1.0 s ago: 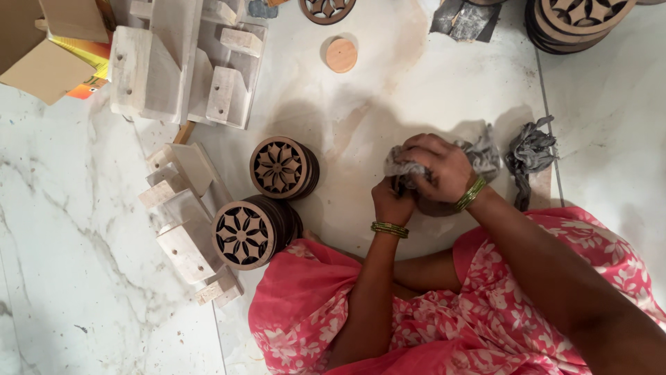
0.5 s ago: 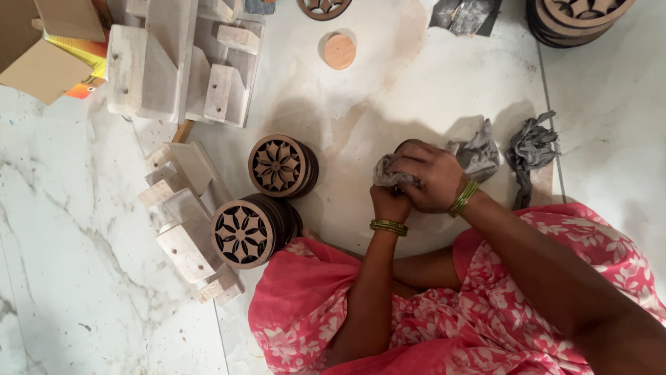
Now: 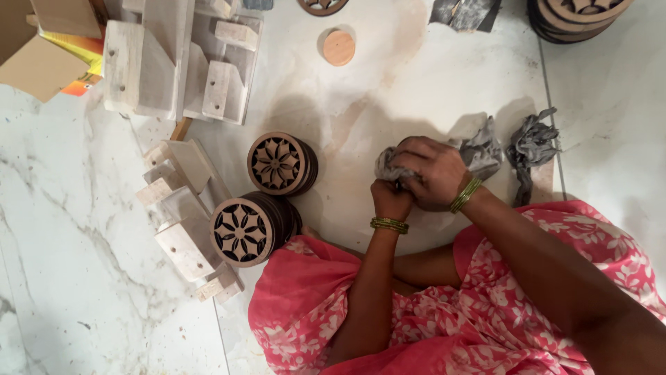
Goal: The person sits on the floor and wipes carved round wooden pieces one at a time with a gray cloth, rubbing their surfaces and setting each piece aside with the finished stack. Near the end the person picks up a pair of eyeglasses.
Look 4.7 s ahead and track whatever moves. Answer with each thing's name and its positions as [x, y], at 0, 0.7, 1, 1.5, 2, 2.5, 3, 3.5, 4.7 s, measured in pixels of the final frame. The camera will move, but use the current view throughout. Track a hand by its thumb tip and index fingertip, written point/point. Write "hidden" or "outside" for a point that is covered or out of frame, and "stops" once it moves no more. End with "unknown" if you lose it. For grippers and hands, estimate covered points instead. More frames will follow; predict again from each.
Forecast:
gray wiping cloth: [432, 165] [443, 170] [444, 154] [416, 179] [432, 158] [441, 175] stops
carved round wooden piece: [401, 163] [396, 164] [397, 161] [382, 176] [397, 172] [406, 167] stops
left hand: [407, 179]/[403, 174] [372, 161]/[387, 163] [359, 164]/[369, 151] [353, 172]/[379, 151] [392, 183]/[395, 153] [410, 181]/[407, 158] [414, 177]/[407, 154] [413, 178]/[405, 152] [410, 179]/[406, 160]
right hand: [414, 159]/[407, 148] [427, 167]/[418, 150] [431, 132]/[436, 124] [403, 166]/[399, 147] [422, 134]/[430, 119] [418, 146]/[411, 130] [422, 145]/[416, 129] [425, 144]/[418, 128] [426, 146]/[425, 126]

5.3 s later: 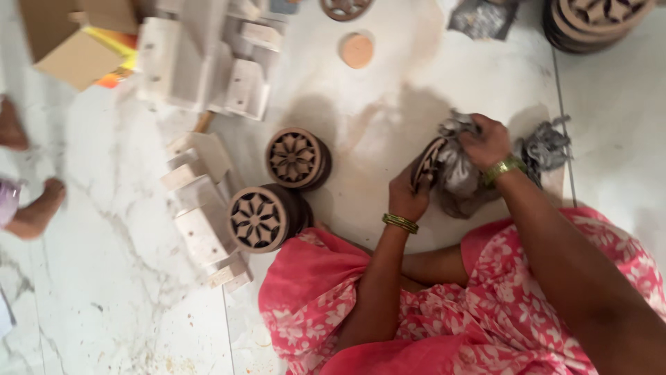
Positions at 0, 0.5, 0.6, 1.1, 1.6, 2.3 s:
gray wiping cloth: [458, 169] [441, 170] [412, 172] [453, 179] stops
carved round wooden piece: [427, 165] [410, 150] [409, 143] [313, 158] [268, 164] [244, 173]
left hand: [425, 176]/[422, 157] [404, 152]/[400, 140] [399, 148]/[396, 133] [318, 160]/[305, 137] [285, 174]/[271, 150] [271, 193]/[253, 166]
right hand: [453, 136]/[460, 117] [447, 152]/[439, 133] [432, 168]/[422, 154] [490, 141]/[493, 111] [626, 204]/[644, 183] [610, 293]/[634, 283]

